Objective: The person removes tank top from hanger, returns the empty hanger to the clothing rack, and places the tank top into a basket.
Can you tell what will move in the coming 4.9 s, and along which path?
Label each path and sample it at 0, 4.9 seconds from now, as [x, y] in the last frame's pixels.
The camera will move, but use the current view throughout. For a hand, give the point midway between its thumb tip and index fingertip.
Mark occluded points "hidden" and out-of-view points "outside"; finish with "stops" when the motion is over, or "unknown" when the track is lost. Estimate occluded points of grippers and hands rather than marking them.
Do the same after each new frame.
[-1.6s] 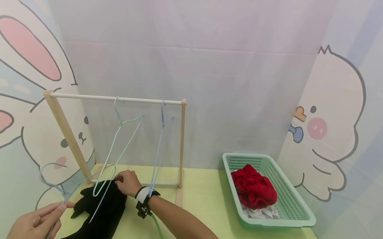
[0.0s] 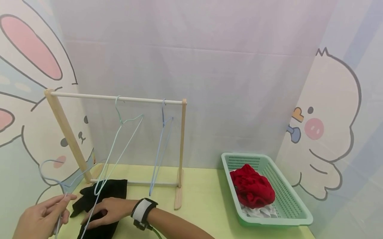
light blue hanger: [70, 199] [75, 145]
left hand: [77, 195] [77, 133]

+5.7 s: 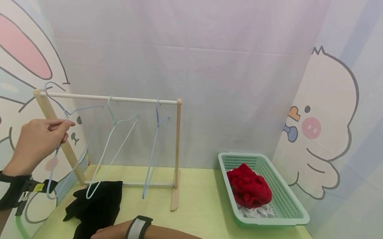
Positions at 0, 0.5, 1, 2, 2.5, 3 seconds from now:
light blue hanger: [71, 139] [76, 138] [80, 140] [80, 141] [78, 141] [83, 143]
left hand: [75, 125] [79, 126] [85, 131] [87, 132] [80, 133] [40, 154]

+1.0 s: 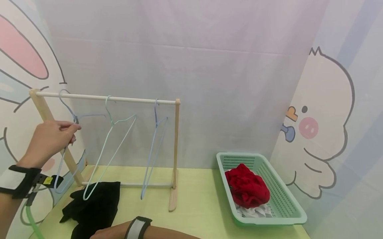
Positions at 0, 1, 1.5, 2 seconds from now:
left hand: [82, 131] [84, 132] [77, 133] [36, 155]

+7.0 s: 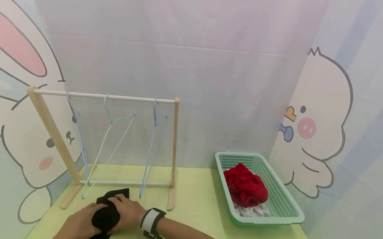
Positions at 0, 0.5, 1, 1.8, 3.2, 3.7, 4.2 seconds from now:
black tank top: [107, 214] [108, 214] [111, 212] [114, 213] [126, 212] [132, 211] [135, 209]
left hand: [109, 218] [111, 217] [115, 214] [121, 212] [134, 209] [140, 206] [143, 204]
right hand: [110, 213] [112, 213] [115, 210] [120, 208] [133, 207] [141, 205] [144, 203]

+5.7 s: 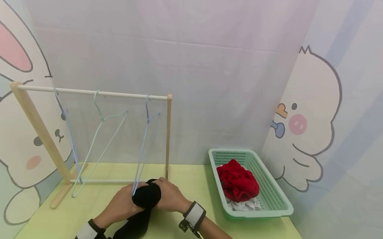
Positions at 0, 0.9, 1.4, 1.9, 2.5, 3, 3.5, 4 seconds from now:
black tank top: [145, 200] [157, 197] [165, 192] [173, 187] [181, 183] [190, 177] [199, 172] [208, 167]
left hand: [151, 195] [163, 191] [170, 184] [178, 180] [187, 175] [195, 170] [203, 165] [212, 161]
right hand: [154, 195] [163, 191] [171, 186] [179, 180] [185, 177] [194, 171] [202, 166] [213, 161]

